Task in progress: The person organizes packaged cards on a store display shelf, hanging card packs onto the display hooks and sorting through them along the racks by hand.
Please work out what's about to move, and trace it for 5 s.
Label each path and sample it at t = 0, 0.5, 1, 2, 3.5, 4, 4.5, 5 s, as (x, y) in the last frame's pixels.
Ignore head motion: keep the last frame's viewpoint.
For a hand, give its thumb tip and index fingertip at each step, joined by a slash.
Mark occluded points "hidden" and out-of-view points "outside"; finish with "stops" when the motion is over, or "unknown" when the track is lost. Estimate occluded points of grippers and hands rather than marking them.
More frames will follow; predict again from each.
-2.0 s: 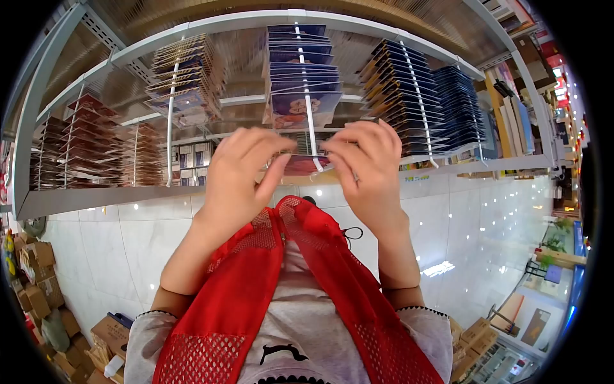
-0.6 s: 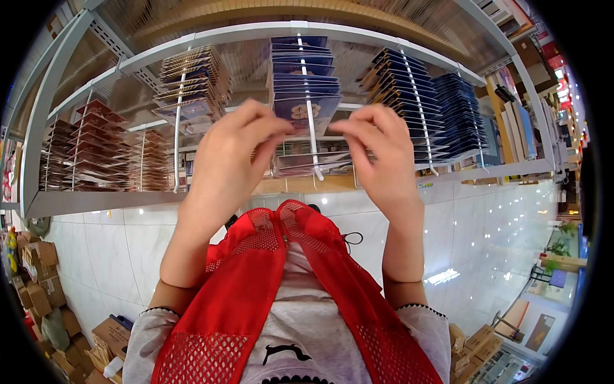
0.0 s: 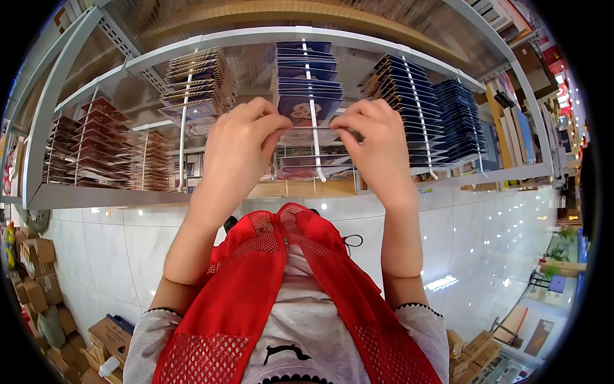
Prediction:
hook of purple-blue illustrated card packs: (311, 104) (311, 104) (312, 105) (311, 104) (309, 92) stops
left hand: (277, 130)/(284, 124) (277, 150)/(287, 141) (279, 114)/(283, 105) (281, 146)/(284, 136) (284, 121)/(288, 106) (279, 105)/(282, 95) (287, 121)/(286, 94) (278, 109)/(284, 92)
right hand: (340, 130)/(336, 126) (343, 140)/(339, 135) (338, 107)/(329, 97) (340, 144)/(341, 141) (336, 122)/(333, 116) (342, 105)/(330, 92) (345, 113)/(334, 94) (340, 103)/(330, 89)

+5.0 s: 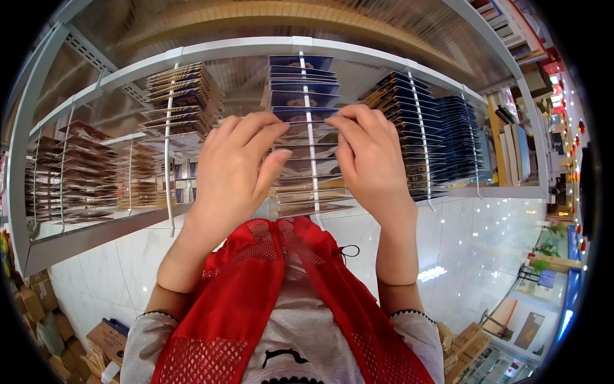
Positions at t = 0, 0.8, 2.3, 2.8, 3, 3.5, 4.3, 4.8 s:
hook of purple-blue illustrated card packs: (309, 125) (311, 129) (311, 133) stops
left hand: (275, 151)/(280, 127) (288, 151)/(287, 115) (292, 136)/(285, 90) (299, 152)/(282, 107) (301, 136)/(282, 91) (306, 122)/(286, 82) (301, 139)/(286, 101) (302, 125)/(285, 91)
right hand: (343, 140)/(333, 123) (335, 135)/(330, 110) (314, 130)/(328, 98) (309, 142)/(323, 109) (308, 130)/(327, 92) (309, 124)/(325, 91) (311, 142)/(326, 104) (305, 129)/(321, 88)

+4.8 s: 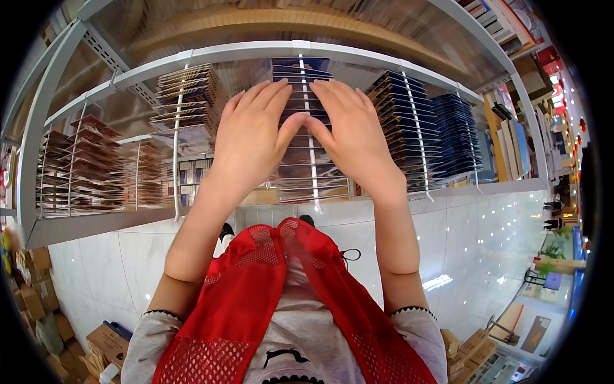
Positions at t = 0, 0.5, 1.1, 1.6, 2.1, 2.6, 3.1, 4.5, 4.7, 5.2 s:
hook of purple-blue illustrated card packs: (309, 127) (309, 126) (309, 127) (309, 125) (309, 125) (309, 125) (309, 139) (338, 164) (342, 180) (320, 195)
left hand: (301, 117)/(285, 87) (299, 109)/(284, 82) (300, 104)/(283, 78) (303, 100)/(285, 74) (305, 93)/(287, 68) (306, 77)/(287, 58) (328, 67)/(330, 48) (330, 72)/(325, 60) (337, 105)/(333, 92) (317, 150)/(317, 141)
right hand: (304, 121)/(318, 84) (303, 117)/(315, 80) (303, 112)/(317, 75) (303, 112)/(314, 75) (301, 103)/(311, 66) (298, 94)/(308, 58) (342, 230)/(319, 238) (347, 243)/(351, 269) (351, 253)/(351, 276) (322, 243)/(321, 258)

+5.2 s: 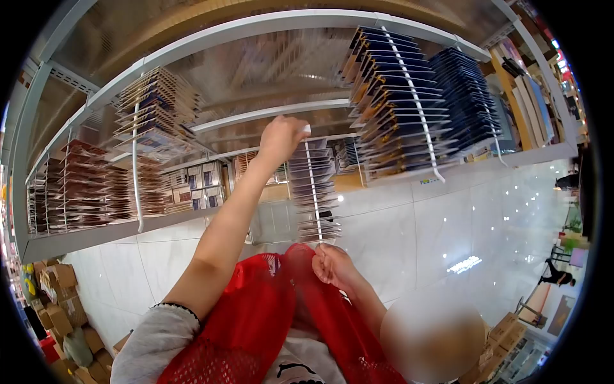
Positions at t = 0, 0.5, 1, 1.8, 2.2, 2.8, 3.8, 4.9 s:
hook of purple-blue illustrated card packs: (313, 186) (291, 164) (284, 155) stops
hook of navy and gold card packs: (399, 99) (399, 99) (399, 99) (403, 98) (402, 101) (424, 114) (352, 145) (347, 149)
left hand: (306, 136)/(305, 126) (283, 124)/(283, 116) (277, 115)/(276, 107) (371, 6)/outside (381, 24)/(373, 13) (398, 24)/(393, 13) (340, 104)/(338, 95) (456, 44)/(452, 35)
right hand: (321, 241)/(320, 257) (297, 210)/(296, 221) (291, 198)/(290, 209) (446, 194)/(420, 213) (441, 175)/(429, 195) (457, 197)/(454, 221) (366, 187)/(366, 197) (497, 155)/(488, 150)

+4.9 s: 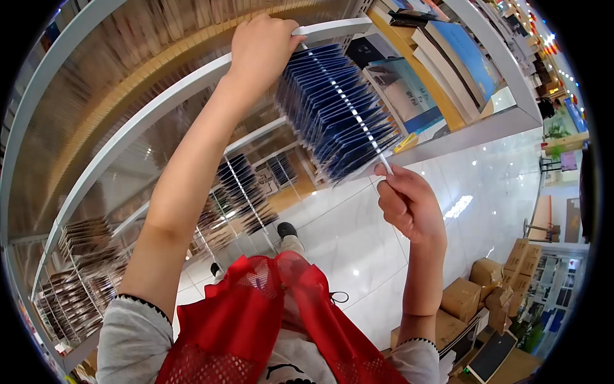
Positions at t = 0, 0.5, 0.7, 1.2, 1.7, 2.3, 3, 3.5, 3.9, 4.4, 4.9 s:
hook of densely packed dark blue card packs: (340, 110) (336, 158) (318, 178) (297, 159) (295, 158) (295, 158) (293, 156) (300, 166) stops
left hand: (300, 38)/(292, 28) (304, 88)/(298, 73) (294, 131)/(292, 121) (277, 124)/(276, 118) (267, 167)/(264, 152) (303, 214)/(304, 203) (306, 198)/(308, 190) (305, 202)/(306, 194) (299, 196)/(302, 189) (304, 202)/(308, 193) (304, 197)/(302, 188)
right hand: (392, 171)/(374, 170) (379, 226)/(370, 227) (341, 229)/(336, 232) (315, 199)/(311, 201) (326, 208)/(321, 201) (351, 235)/(346, 227) (329, 190)/(321, 183) (329, 187)/(324, 184) (321, 186)/(315, 183) (329, 194)/(319, 188) (327, 188)/(314, 178)

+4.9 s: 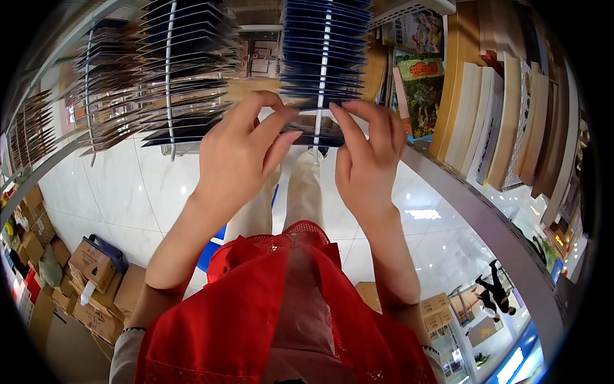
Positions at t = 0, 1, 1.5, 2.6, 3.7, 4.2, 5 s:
left hand: (287, 132)/(295, 111) (297, 126)/(294, 92) (295, 146)/(292, 114) (294, 147)/(290, 109) (296, 150)/(296, 102) (291, 135)/(294, 88) (294, 113)/(292, 80)
right hand: (344, 143)/(335, 108) (348, 138)/(334, 98) (340, 152)/(332, 116) (339, 148)/(334, 110) (339, 147)/(336, 105) (338, 130)/(336, 89) (335, 127)/(335, 83)

